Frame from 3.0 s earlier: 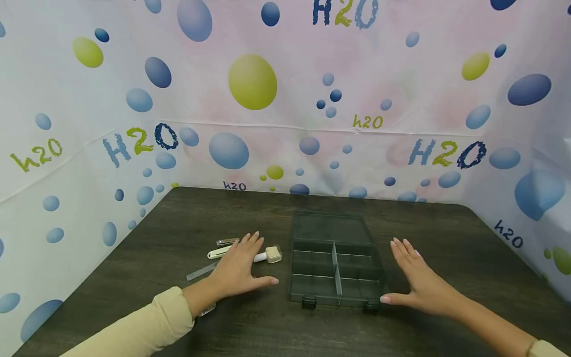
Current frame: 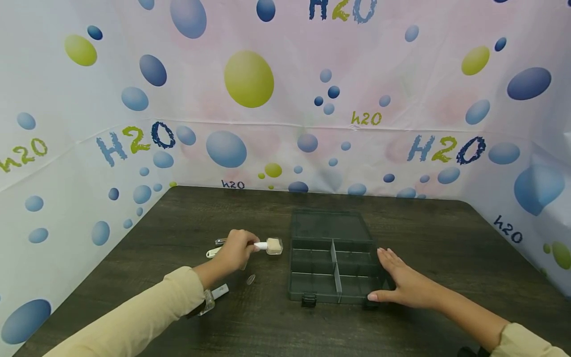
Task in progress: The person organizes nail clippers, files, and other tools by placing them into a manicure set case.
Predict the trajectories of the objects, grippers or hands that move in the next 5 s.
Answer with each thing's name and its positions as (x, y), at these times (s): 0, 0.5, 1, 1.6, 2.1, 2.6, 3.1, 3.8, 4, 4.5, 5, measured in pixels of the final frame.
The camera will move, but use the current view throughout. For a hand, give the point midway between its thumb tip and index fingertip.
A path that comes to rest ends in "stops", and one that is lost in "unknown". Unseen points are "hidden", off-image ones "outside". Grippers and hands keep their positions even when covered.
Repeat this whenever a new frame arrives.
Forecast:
beige nail polish bottle: (270, 246) (285, 239) (304, 242) (318, 250) stops
left hand: (259, 248) (273, 241) (294, 242) (310, 249) (309, 252) (307, 255) (314, 251) (296, 230) (283, 233) (255, 246) (221, 274)

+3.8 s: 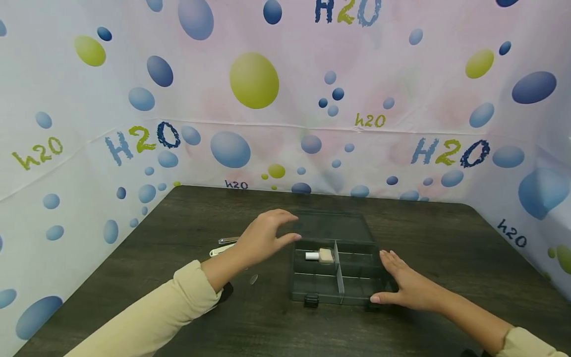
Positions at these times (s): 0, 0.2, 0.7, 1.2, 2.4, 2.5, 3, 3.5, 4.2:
clear nail polish bottle: (215, 297) (215, 297) (215, 297) (215, 297) (210, 295) (211, 295) (214, 290) (227, 279) (261, 264)
left hand: (299, 230) (287, 233) (259, 245) (224, 273) (203, 303) (204, 304) (206, 298) (218, 285) (255, 269)

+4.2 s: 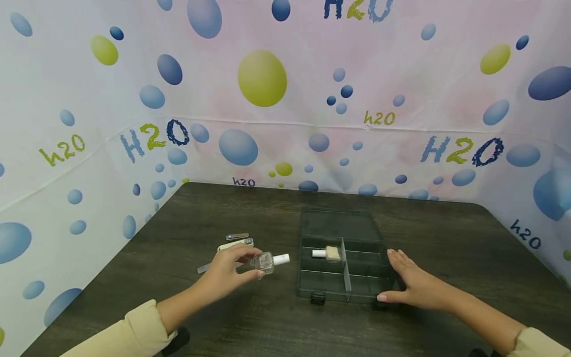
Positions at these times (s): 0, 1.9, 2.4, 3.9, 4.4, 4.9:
clear nail polish bottle: (269, 262) (324, 253) (323, 252) (322, 257) stops
left hand: (262, 266) (319, 254) (315, 252) (310, 254) (311, 253) (318, 239)

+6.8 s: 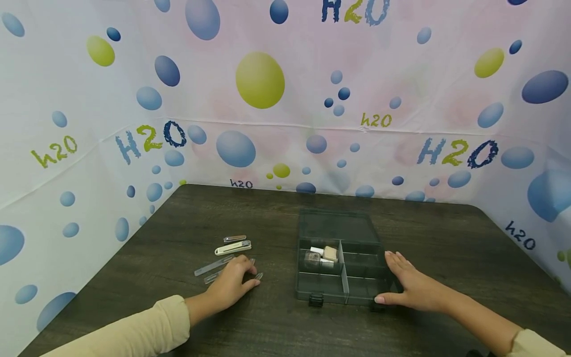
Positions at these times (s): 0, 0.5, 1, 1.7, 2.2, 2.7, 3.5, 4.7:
clear artificial nail tip: (259, 276) (261, 277) (264, 277) (273, 261) (291, 257) (320, 266) (329, 285) (328, 286)
left hand: (257, 282) (257, 282) (260, 279) (270, 266) (289, 261) (317, 269) (326, 289) (293, 247)

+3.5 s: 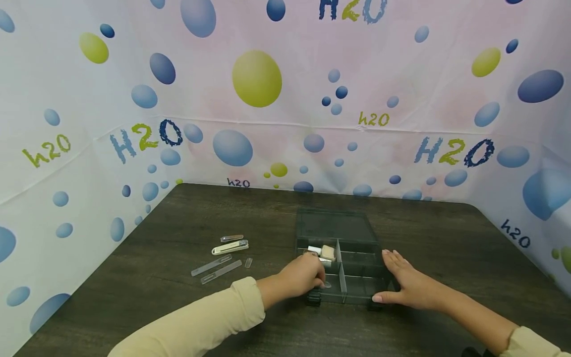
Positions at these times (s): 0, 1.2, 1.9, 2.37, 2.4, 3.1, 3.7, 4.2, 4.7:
clear artificial nail tip: (248, 263) (248, 263) (248, 263) (249, 262) (249, 262) (253, 264) (259, 258) (273, 254) (296, 256)
left hand: (324, 288) (290, 247) (249, 255) (247, 268) (247, 269) (250, 269) (257, 263) (270, 258) (293, 261)

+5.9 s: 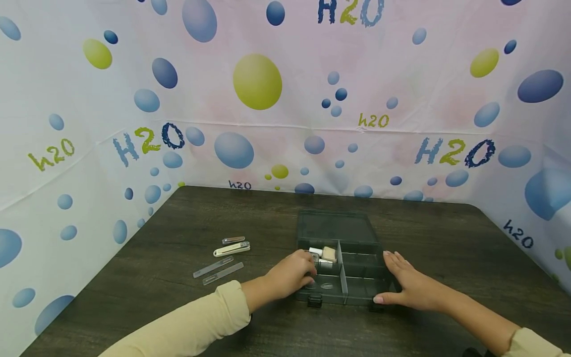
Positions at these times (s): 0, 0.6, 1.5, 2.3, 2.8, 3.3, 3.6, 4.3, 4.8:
translucent glass nail file: (223, 273) (223, 273) (223, 273) (223, 273) (223, 273) (223, 274) (224, 273) (229, 270) (240, 263)
left hand: (315, 281) (311, 264) (259, 245) (222, 265) (216, 281) (209, 283) (209, 281) (215, 276) (229, 270)

